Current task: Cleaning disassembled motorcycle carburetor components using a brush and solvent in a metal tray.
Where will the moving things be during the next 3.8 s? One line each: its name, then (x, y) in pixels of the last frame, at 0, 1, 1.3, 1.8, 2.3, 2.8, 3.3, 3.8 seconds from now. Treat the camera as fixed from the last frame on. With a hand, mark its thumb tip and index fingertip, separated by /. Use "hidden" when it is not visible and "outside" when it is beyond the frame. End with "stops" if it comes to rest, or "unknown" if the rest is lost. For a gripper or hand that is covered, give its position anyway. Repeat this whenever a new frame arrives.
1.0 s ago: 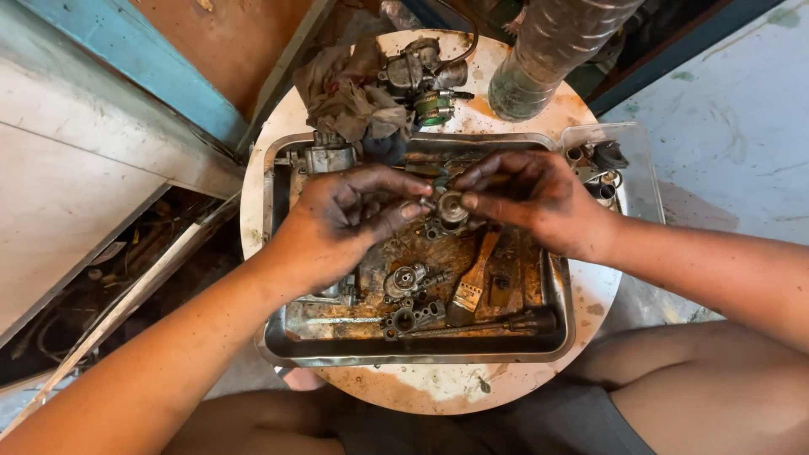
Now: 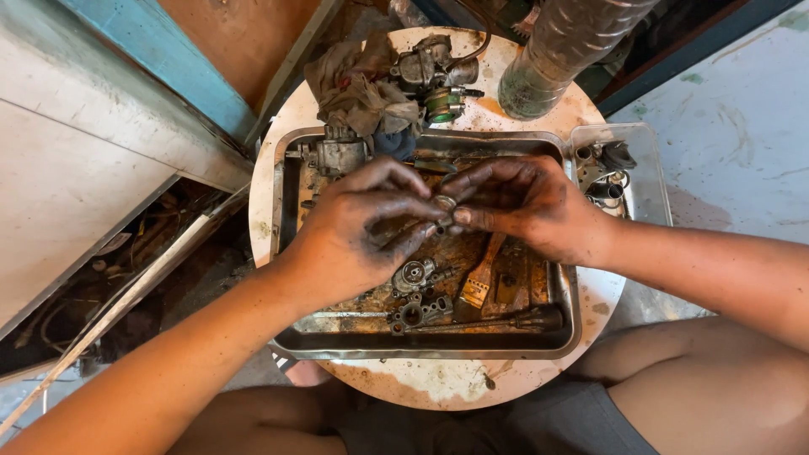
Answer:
small round metal carburetor part: (444, 207) (426, 224) (425, 224) (419, 248) (412, 267) (414, 253) (421, 152) (397, 184)
left hand: (431, 230)/(440, 221) (408, 238)/(419, 205) (400, 238)/(412, 220) (399, 247)/(406, 228) (398, 273)/(400, 262) (404, 259)/(409, 250) (424, 181)/(414, 144) (398, 196)/(401, 178)
right hand: (462, 223)/(448, 195) (441, 247)/(427, 211) (437, 239)/(424, 206) (438, 264)/(420, 243) (439, 271)/(420, 261) (434, 267)/(420, 255) (438, 165)/(438, 143) (432, 222)/(419, 186)

